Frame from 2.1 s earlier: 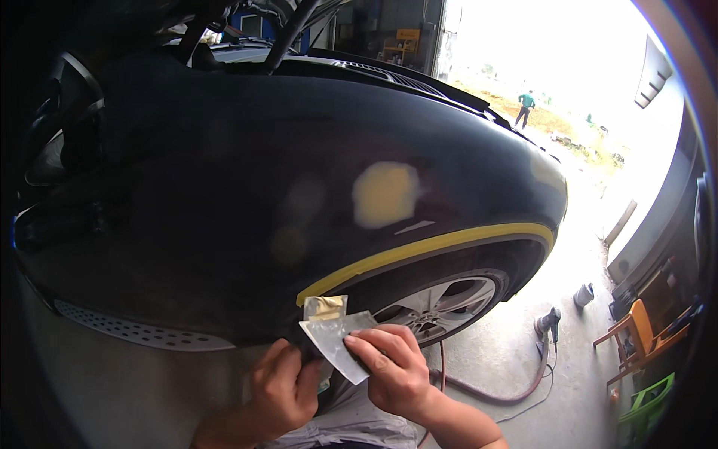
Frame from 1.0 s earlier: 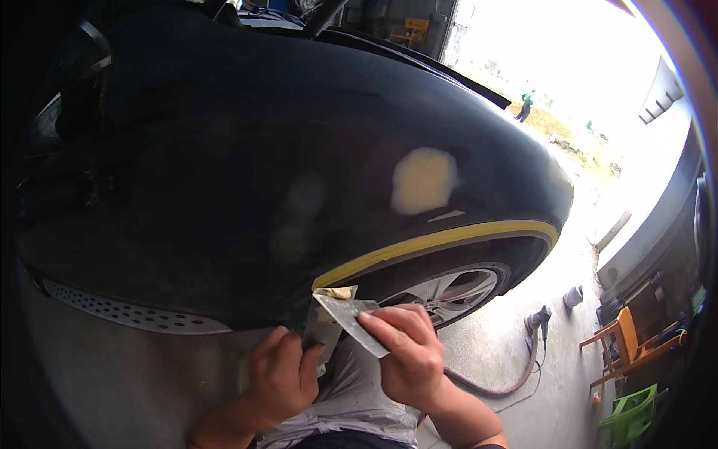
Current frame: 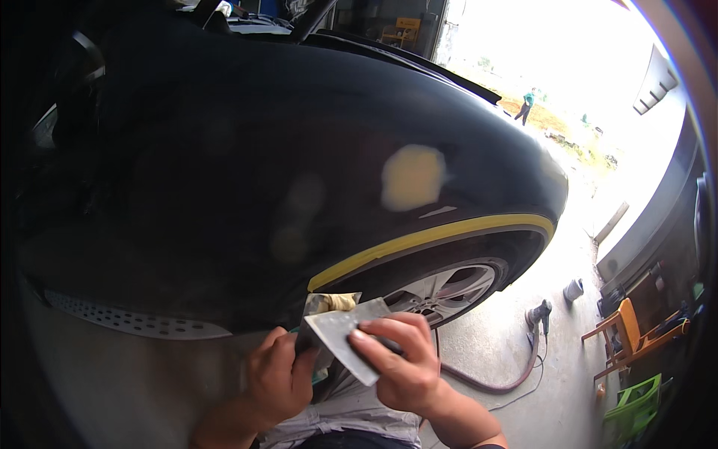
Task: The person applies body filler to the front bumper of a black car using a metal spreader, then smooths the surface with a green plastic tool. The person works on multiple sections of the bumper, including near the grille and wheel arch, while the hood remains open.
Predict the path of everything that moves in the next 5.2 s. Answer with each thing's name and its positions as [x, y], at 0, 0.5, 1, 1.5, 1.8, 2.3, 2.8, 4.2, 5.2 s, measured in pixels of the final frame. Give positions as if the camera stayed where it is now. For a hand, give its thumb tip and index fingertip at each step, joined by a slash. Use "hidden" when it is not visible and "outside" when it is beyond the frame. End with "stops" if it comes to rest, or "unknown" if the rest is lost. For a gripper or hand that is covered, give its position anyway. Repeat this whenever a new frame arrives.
metal spreader blade: [350, 335] [342, 338] [383, 164] [367, 189] [370, 235] [403, 170] [361, 207] [380, 239] [400, 196]
metal plate with filler: [325, 313] [310, 315] [294, 332] [306, 335] [307, 343] [295, 350] [298, 351] [300, 357] [303, 358]
green plastic spreader: [313, 389] [309, 383] [305, 378] [310, 378] [310, 385] [302, 391] [302, 391] [303, 397] [305, 399]
left hand: [311, 349]/[303, 340] [309, 356]/[295, 337] [290, 348]/[280, 353] [301, 350]/[290, 347] [301, 357]/[290, 356] [287, 362]/[283, 364] [291, 362]/[281, 369] [291, 368]/[284, 367] [296, 367]/[288, 367]
right hand: [374, 357]/[351, 334] [373, 354]/[344, 331] [402, 196]/[373, 158] [382, 225]/[352, 183] [378, 272]/[352, 236] [419, 204]/[386, 164] [368, 244]/[333, 209] [381, 273]/[351, 242] [410, 227]/[374, 192]

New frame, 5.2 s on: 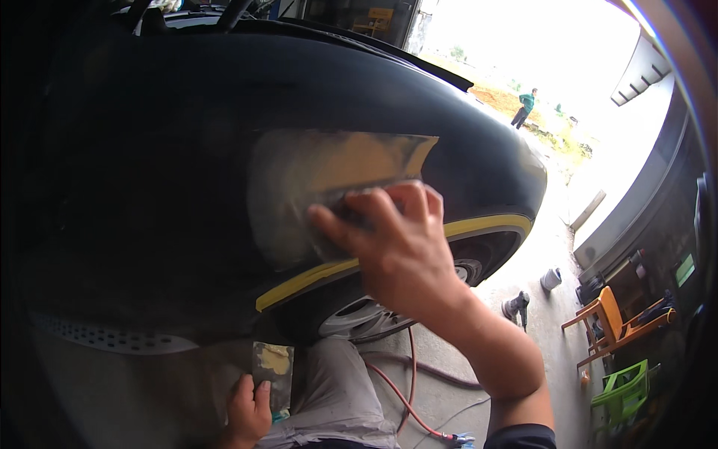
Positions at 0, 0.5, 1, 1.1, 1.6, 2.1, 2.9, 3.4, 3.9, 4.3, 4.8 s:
metal spreader blade: [353, 213] [425, 205] [382, 160] [369, 183] [411, 229] [483, 320] [448, 152] [433, 232] [478, 244] [416, 361] [362, 328]
metal plate with filler: [273, 375] [273, 377] [275, 376] [275, 376] [277, 375] [337, 384] [303, 370] [313, 371] [328, 373] [352, 374] [281, 371]
green plastic spreader: [279, 415] [282, 418] [283, 416] [281, 416] [283, 416] [341, 415] [317, 412] [325, 412] [334, 413] [350, 408] hidden
left hand: [266, 385]/[259, 385] [267, 388]/[262, 389] [270, 385]/[261, 390] [269, 385]/[261, 390] [269, 384]/[262, 387] [318, 390]/[316, 362] [286, 382]/[292, 356] [296, 382]/[302, 357] [309, 385]/[312, 361] [333, 382]/[332, 363] [270, 386]/[270, 359]
right hand: [366, 246]/[323, 212] [442, 225]/[413, 197] [393, 202]/[356, 156] [378, 217]/[338, 174] [422, 253]/[393, 226] [490, 346]/[485, 293] [464, 178]/[444, 148] [436, 258]/[411, 237] [481, 262]/[472, 242] [415, 372]/[396, 358] [382, 337]/[374, 317]

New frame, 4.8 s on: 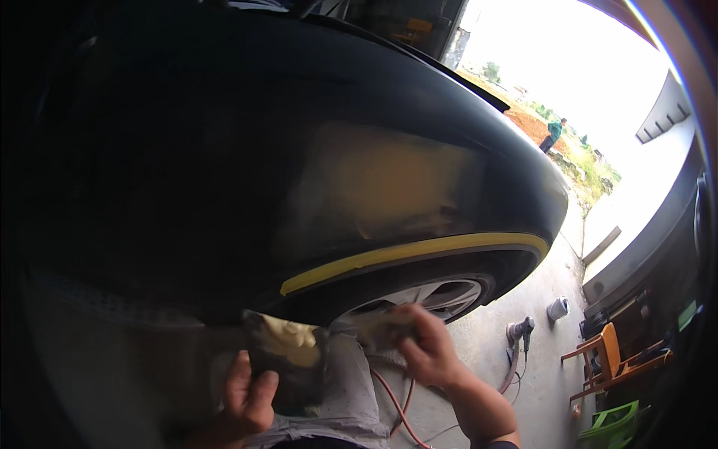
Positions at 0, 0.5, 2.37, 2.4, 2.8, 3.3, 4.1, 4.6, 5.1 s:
metal spreader blade: [376, 326] [312, 350] [391, 244] [391, 232] [379, 152] [356, 231] [421, 169] [380, 210] [443, 226]
metal plate with filler: [286, 359] [290, 333] [246, 352] [245, 351] [245, 351] [253, 352] [252, 357] [258, 356] [258, 359]
green plastic spreader: hidden hidden [255, 394] [255, 394] [252, 394] [261, 391] [261, 399] [265, 398] [268, 402]
left hand: [272, 373]/[276, 345] [277, 370]/[274, 365] [235, 363]/[239, 353] [235, 363]/[239, 353] [234, 362]/[236, 356] [241, 362]/[242, 355] [238, 365]/[240, 366] [243, 363]/[247, 362] [246, 368]/[249, 366]
right hand: [394, 338]/[389, 316] [332, 380]/[300, 358] [387, 278]/[366, 241] [393, 266]/[374, 228] [381, 192]/[349, 141] [353, 271]/[316, 231] [423, 206]/[398, 159] [380, 245]/[342, 204] [450, 250]/[432, 219]

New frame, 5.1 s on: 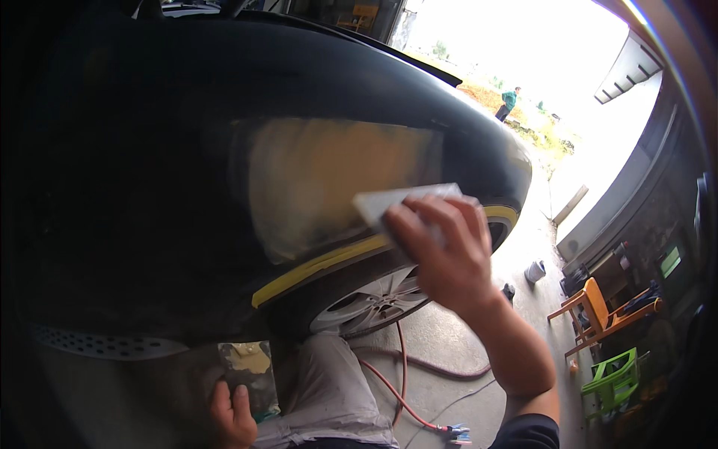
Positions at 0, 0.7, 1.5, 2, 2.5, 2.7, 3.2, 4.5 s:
metal spreader blade: [404, 213] [382, 219] [402, 364] [448, 137] [433, 219] [459, 227] [383, 352] [349, 259]
metal plate with filler: [247, 377] [265, 372] [322, 378] [290, 381] [301, 382] [324, 385] [285, 377] [276, 399]
green plastic spreader: [267, 418] [280, 411] [333, 414] [309, 421] [317, 420] [326, 420] [310, 427] hidden
left hand: [237, 388]/[239, 386] [253, 382]/[255, 383] [306, 389]/[294, 367] [276, 394]/[273, 363] [286, 395]/[279, 368] [296, 398]/[291, 372] [276, 397]/[254, 364] [261, 404]/[270, 388]
right hand: [416, 237]/[390, 209] [383, 248]/[344, 220] [407, 374]/[380, 361] [468, 164]/[449, 132] [435, 250]/[413, 228] [465, 249]/[454, 224] [398, 356]/[378, 349] [348, 295]/[314, 274]

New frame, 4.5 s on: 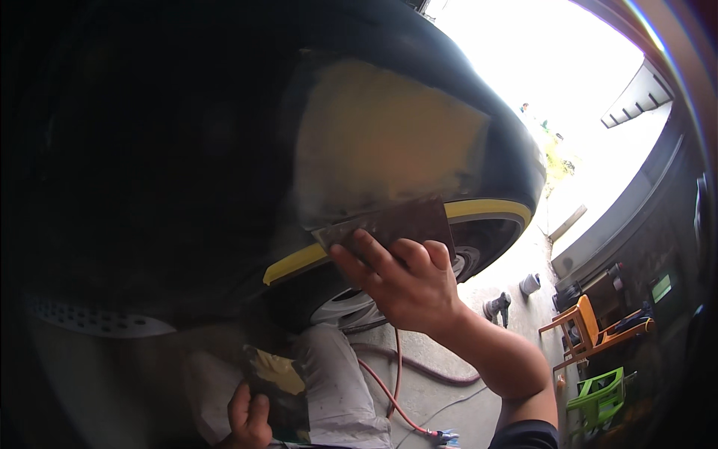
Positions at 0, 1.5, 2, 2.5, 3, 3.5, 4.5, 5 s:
metal spreader blade: [384, 233] [402, 335] [404, 377] [526, 362] hidden hidden [683, 312] [639, 265]
metal plate with filler: [276, 393] [288, 395] [329, 368] [494, 379] hidden hidden [682, 303] [629, 257]
green plastic spreader: hidden hidden hidden [498, 426] hidden hidden [675, 352] [644, 286]
left hand: [259, 398]/[270, 380] [270, 401]/[276, 373] [321, 376]/[324, 354] [492, 369]/[484, 373] unknown
right hand: [376, 275]/[345, 246] [408, 349]/[405, 328] [412, 373]/[410, 363] [533, 362]/[526, 352] unknown

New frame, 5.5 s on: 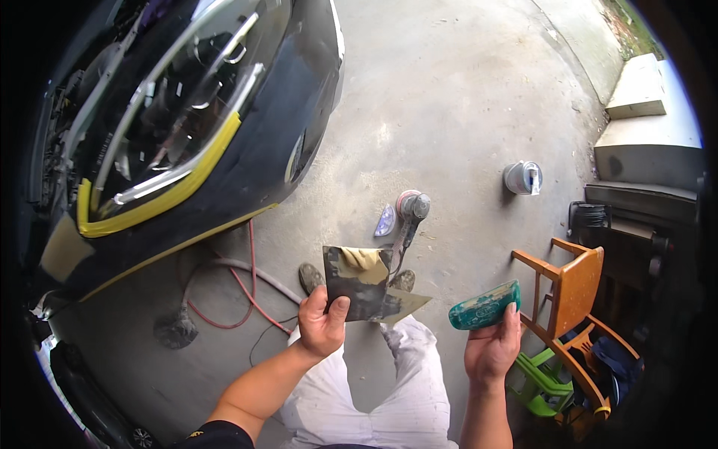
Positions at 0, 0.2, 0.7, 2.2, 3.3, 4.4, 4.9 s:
metal spreader blade: [399, 305] [386, 273] [331, 243] [314, 269] stops
metal plate with filler: [357, 283] [356, 259] [304, 227] [276, 264] stops
green plastic spreader: [485, 306] [468, 276] [384, 189] [323, 150] [297, 156] [327, 145] [314, 128]
left hand: [345, 296]/[341, 302] [346, 270]/[343, 271] [298, 242]/[297, 250] [275, 281]/[267, 261] [271, 273]/[266, 253] stops
right hand: [515, 307]/[508, 296] [492, 271]/[483, 262] [397, 192]/[398, 178] [322, 144]/[321, 134] [300, 157]/[291, 151] [329, 142]/[324, 126] [316, 131]/[309, 122]

